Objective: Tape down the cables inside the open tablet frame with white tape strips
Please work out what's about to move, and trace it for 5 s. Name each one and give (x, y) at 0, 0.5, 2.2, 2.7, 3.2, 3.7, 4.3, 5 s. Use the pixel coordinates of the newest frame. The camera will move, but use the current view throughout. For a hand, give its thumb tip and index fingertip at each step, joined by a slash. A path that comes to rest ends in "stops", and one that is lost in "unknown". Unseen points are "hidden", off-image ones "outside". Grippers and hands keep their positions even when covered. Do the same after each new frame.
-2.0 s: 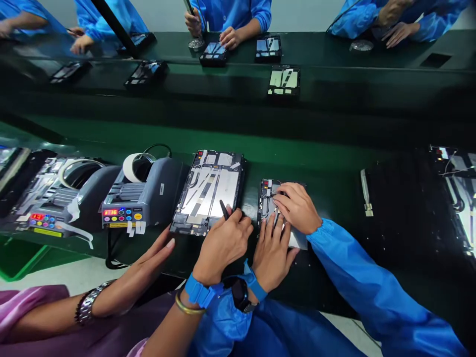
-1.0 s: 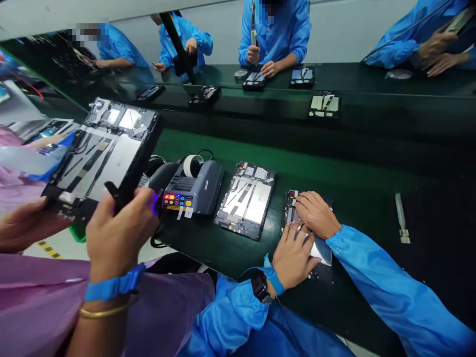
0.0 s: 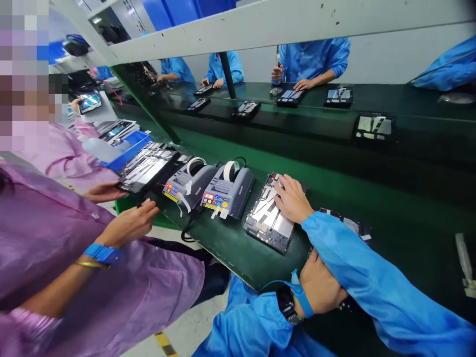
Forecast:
long white tape strip: hidden hidden hidden (176, 209) (162, 230) (259, 291) (280, 261) (296, 254)
left hand: (354, 286)/(351, 262) (350, 288)/(353, 266) (168, 217)/(174, 219) (174, 215)/(179, 223) (153, 236)/(160, 249) (248, 291)/(236, 291) (266, 265)/(252, 268) (265, 243)/(260, 237)

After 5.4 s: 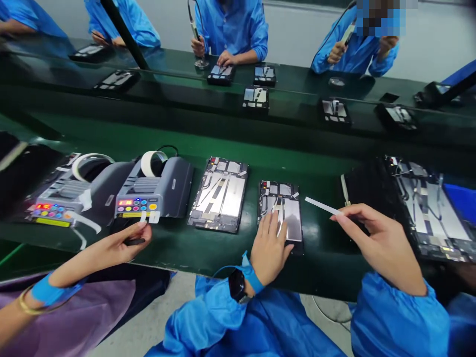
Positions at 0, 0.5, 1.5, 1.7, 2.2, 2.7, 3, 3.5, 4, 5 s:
long white tape strip: (324, 206) (321, 198) (315, 195) (316, 196) (304, 196) (302, 192) (292, 179) (294, 176) (275, 194) (270, 196)
left hand: (290, 245)/(286, 223) (292, 240)/(288, 216) (293, 238)/(287, 215) (293, 238)/(287, 215) (293, 235)/(287, 214) (292, 233)/(287, 212) (291, 232)/(286, 211) (292, 232)/(285, 211) (292, 233)/(285, 211) (265, 215)/(262, 195)
right hand: (336, 217)/(337, 218) (333, 207)/(332, 209) (326, 202)/(326, 204) (327, 203)/(326, 205) (315, 201)/(314, 205) (305, 198)/(306, 198) (287, 202)/(291, 188) (287, 199)/(291, 187) (281, 190)/(283, 197) (278, 192)/(279, 199)

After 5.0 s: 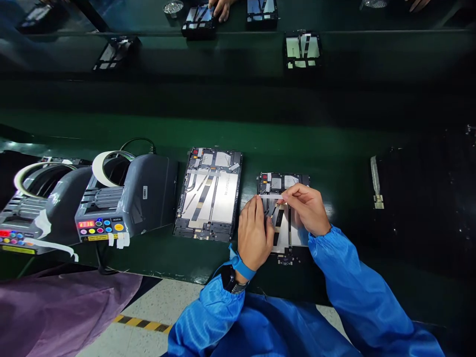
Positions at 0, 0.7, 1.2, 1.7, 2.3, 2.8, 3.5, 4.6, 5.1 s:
left hand: (266, 219)/(261, 196) (266, 218)/(265, 199) (266, 217)/(264, 198) (264, 218)/(260, 195) (262, 217)/(261, 194) (263, 217)/(262, 195) (264, 215)/(264, 197) (260, 197)/(259, 181) (284, 229)/(283, 209)
right hand: (281, 194)/(283, 201) (284, 195)/(287, 201) (286, 197)/(290, 204) (289, 194)/(294, 202) (285, 195)/(290, 203) (284, 196)/(291, 203) (284, 196)/(290, 202) (289, 197)/(293, 205) (291, 200)/(292, 204)

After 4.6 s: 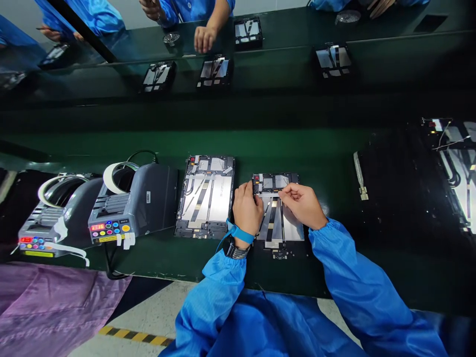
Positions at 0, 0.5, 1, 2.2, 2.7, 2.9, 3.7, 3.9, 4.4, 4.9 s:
left hand: (253, 197)/(251, 182) (275, 224)/(273, 205) (291, 236)/(282, 212) (285, 230)/(280, 209) stops

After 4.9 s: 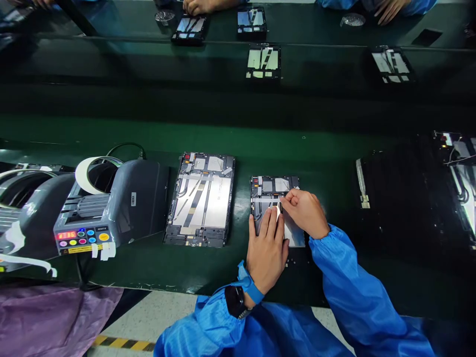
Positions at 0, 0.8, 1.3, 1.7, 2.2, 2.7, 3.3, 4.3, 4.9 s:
open tablet frame: (277, 217) (277, 217) (277, 217) (277, 217) (277, 217) (277, 217) (277, 217) (277, 217) (282, 228)
long white tape strip: (268, 199) (269, 199) (266, 200) (266, 200) (266, 200) (266, 200) (266, 200) (266, 200) (267, 211)
left hand: (287, 238)/(283, 214) (287, 239)/(282, 215) (288, 240)/(284, 217) (288, 240)/(284, 218) (287, 240)/(284, 219) (286, 242)/(282, 220) (284, 241)/(282, 216) (280, 219)/(271, 199) (280, 270)/(252, 228)
right hand: (282, 199)/(288, 208) (287, 199)/(294, 204) (277, 211)/(269, 202) (267, 212)/(258, 200) (267, 209)/(257, 200) (267, 211)/(255, 200) (292, 209)/(276, 199) (292, 212)/(282, 200) (290, 257)/(308, 229)

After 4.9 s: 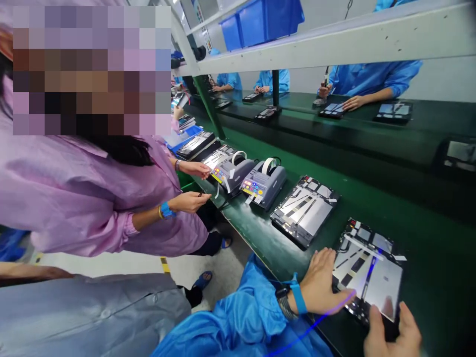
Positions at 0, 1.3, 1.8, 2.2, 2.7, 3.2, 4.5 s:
short white tape strip: hidden hidden hidden hidden hidden (250, 200) (327, 271)
left hand: (357, 299)/(334, 251) (275, 224)/(277, 216) (249, 217)/(252, 224) (249, 214)/(251, 221) (243, 202)/(249, 211) (250, 202)/(249, 206) (322, 270)/(315, 277)
right hand: (371, 303)/(402, 302) (321, 237)/(341, 233) (327, 254)/(341, 250) (327, 256)/(339, 250) (328, 257)/(337, 250) (326, 257)/(336, 249) (335, 274)/(334, 280)

